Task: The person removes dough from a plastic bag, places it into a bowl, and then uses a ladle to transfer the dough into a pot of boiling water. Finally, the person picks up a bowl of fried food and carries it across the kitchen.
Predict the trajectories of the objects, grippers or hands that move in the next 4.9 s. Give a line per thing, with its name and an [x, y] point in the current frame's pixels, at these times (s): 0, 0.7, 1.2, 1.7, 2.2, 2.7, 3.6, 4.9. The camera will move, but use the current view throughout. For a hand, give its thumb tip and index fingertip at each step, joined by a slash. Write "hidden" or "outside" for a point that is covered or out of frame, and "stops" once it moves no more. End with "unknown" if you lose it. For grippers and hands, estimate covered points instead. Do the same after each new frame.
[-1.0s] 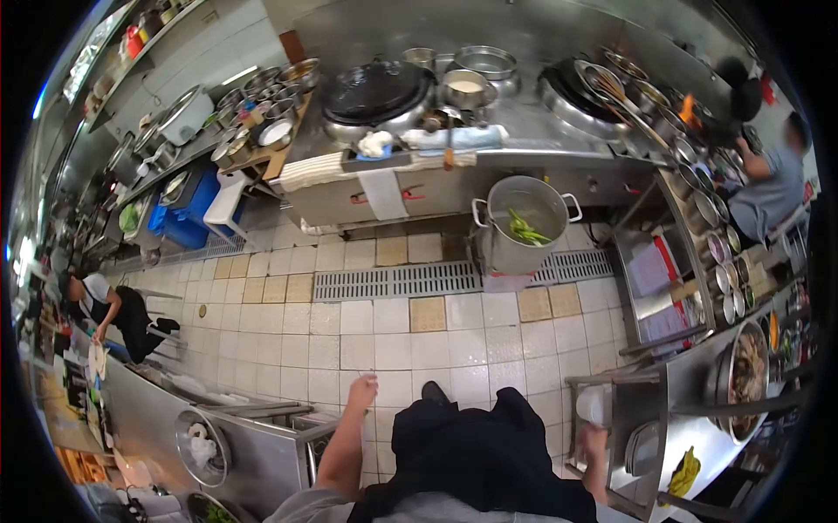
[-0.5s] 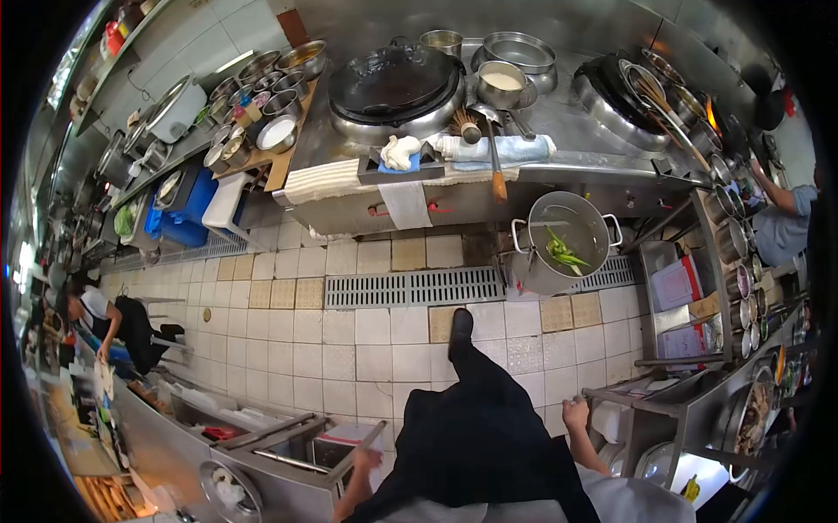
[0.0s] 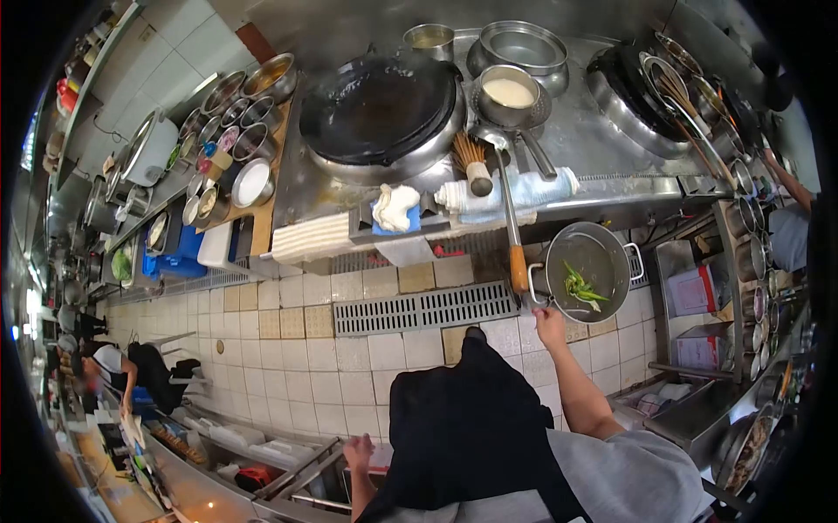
left hand: [366, 435]/[368, 443] [391, 354]/[396, 342] [511, 350]/[514, 344] [643, 336]/[643, 331] [760, 323]/[761, 320] unknown
right hand: [537, 311]/[539, 315] [491, 489]/[486, 492] [583, 502]/[584, 504] unknown

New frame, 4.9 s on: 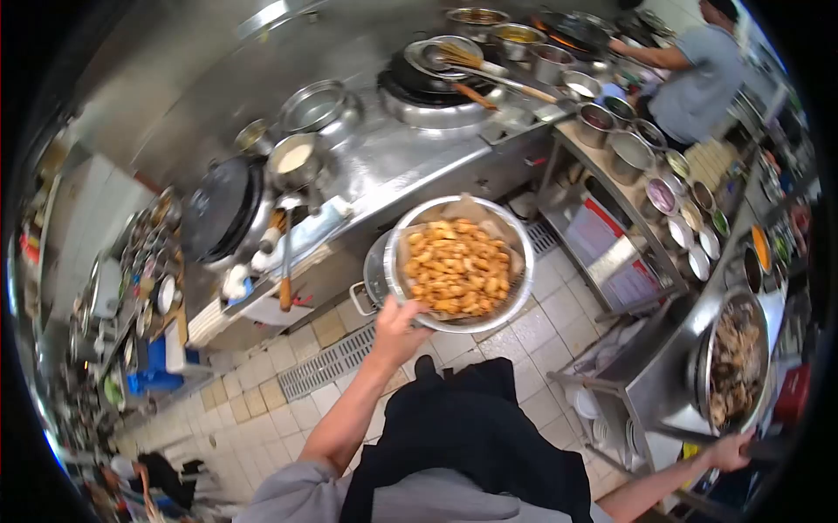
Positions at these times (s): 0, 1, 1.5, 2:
metal colander bowl of golden fried food: [458, 264] [387, 139] [390, 146] [388, 147]
left hand: [435, 324]/[425, 311] [391, 168]/[386, 163] [390, 165]/[382, 165] [383, 171]/[384, 168]

